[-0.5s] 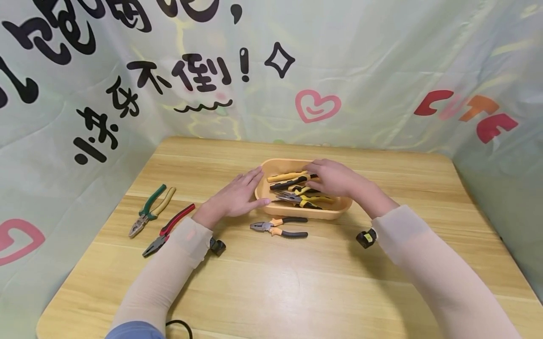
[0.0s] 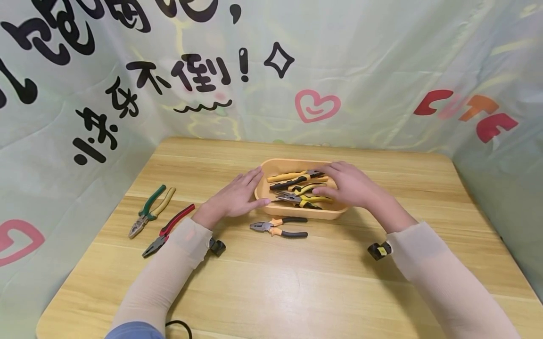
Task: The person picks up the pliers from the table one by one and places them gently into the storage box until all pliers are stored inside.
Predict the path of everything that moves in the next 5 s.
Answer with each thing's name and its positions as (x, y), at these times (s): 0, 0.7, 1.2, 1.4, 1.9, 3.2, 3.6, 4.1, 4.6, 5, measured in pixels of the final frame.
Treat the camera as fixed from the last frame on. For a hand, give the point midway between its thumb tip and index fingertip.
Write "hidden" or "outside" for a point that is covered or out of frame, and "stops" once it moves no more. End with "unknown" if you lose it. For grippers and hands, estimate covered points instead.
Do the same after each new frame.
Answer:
right hand: (319, 180) (336, 191) (341, 194) stops

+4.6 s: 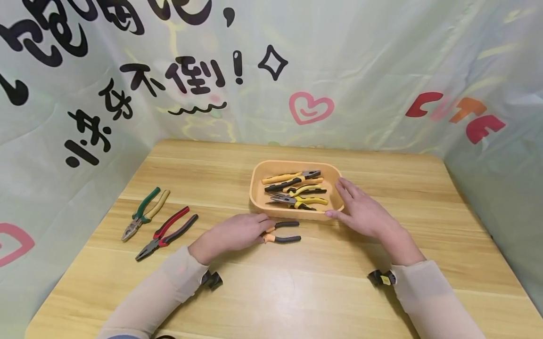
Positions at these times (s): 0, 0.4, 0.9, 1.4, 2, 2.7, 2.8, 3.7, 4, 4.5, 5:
orange and black-handled pliers: (276, 232) (278, 232) (280, 235) (280, 231) (279, 227) (282, 217) (282, 214) (284, 196) (286, 190) (295, 189) (306, 188)
left hand: (276, 232) (284, 237) (286, 236) (286, 231) (284, 227) (285, 216) (286, 214) (289, 198) (291, 192) (298, 187) (308, 188)

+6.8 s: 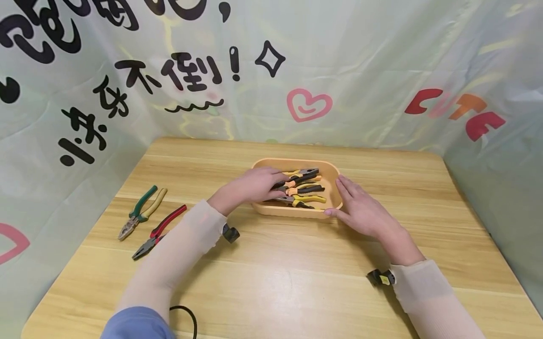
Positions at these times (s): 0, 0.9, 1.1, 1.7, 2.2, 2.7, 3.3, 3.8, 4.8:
red and black-handled pliers: (158, 234) (158, 234) (158, 234) (158, 234) (158, 234) (173, 229) (175, 228) (185, 223) (218, 199)
left hand: (292, 188) (257, 190) (247, 191) (222, 201) (198, 216) (185, 222) (183, 224) (191, 222) (222, 200)

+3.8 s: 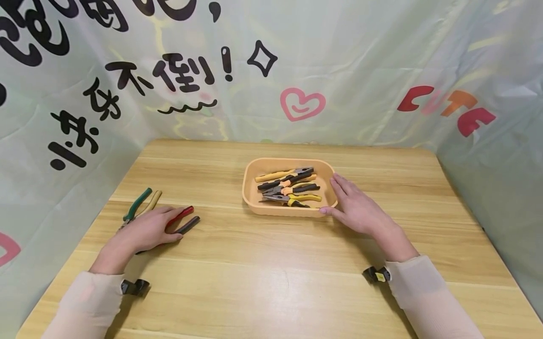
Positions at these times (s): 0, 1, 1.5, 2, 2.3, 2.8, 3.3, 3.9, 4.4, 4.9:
red and black-handled pliers: (176, 226) (207, 200) (229, 193) (257, 187) (273, 191) (291, 191) (299, 191) (302, 194) (305, 200) (307, 199)
left hand: (186, 223) (217, 201) (239, 193) (264, 188) (279, 191) (296, 189) (305, 192) (309, 194) (313, 202) (313, 196)

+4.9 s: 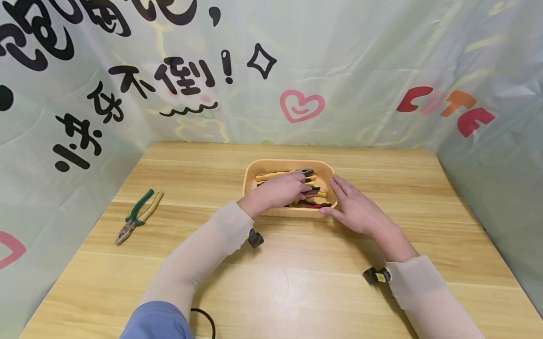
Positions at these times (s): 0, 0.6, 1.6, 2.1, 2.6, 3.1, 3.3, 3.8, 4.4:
red and black-handled pliers: (305, 199) (307, 200) (294, 198) stops
left hand: (313, 196) (315, 197) (310, 190) (295, 188) (272, 188) (241, 188) (229, 189) (199, 191) (165, 199)

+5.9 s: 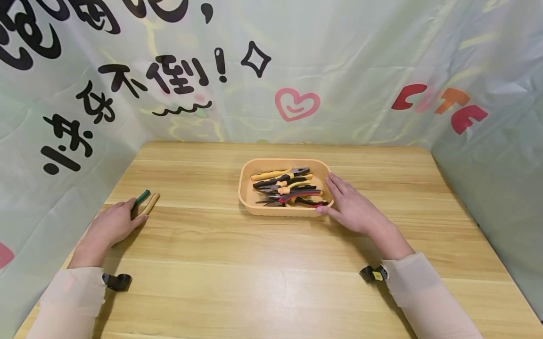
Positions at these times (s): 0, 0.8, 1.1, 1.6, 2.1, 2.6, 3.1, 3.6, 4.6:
green and yellow-handled pliers: (141, 207) (154, 203) (165, 198) (177, 192) (197, 183) (219, 175) (240, 167) (263, 168) (295, 179)
left hand: (143, 208) (159, 202) (167, 197) (181, 189) (201, 180) (225, 172) (246, 167) (269, 168) (299, 180)

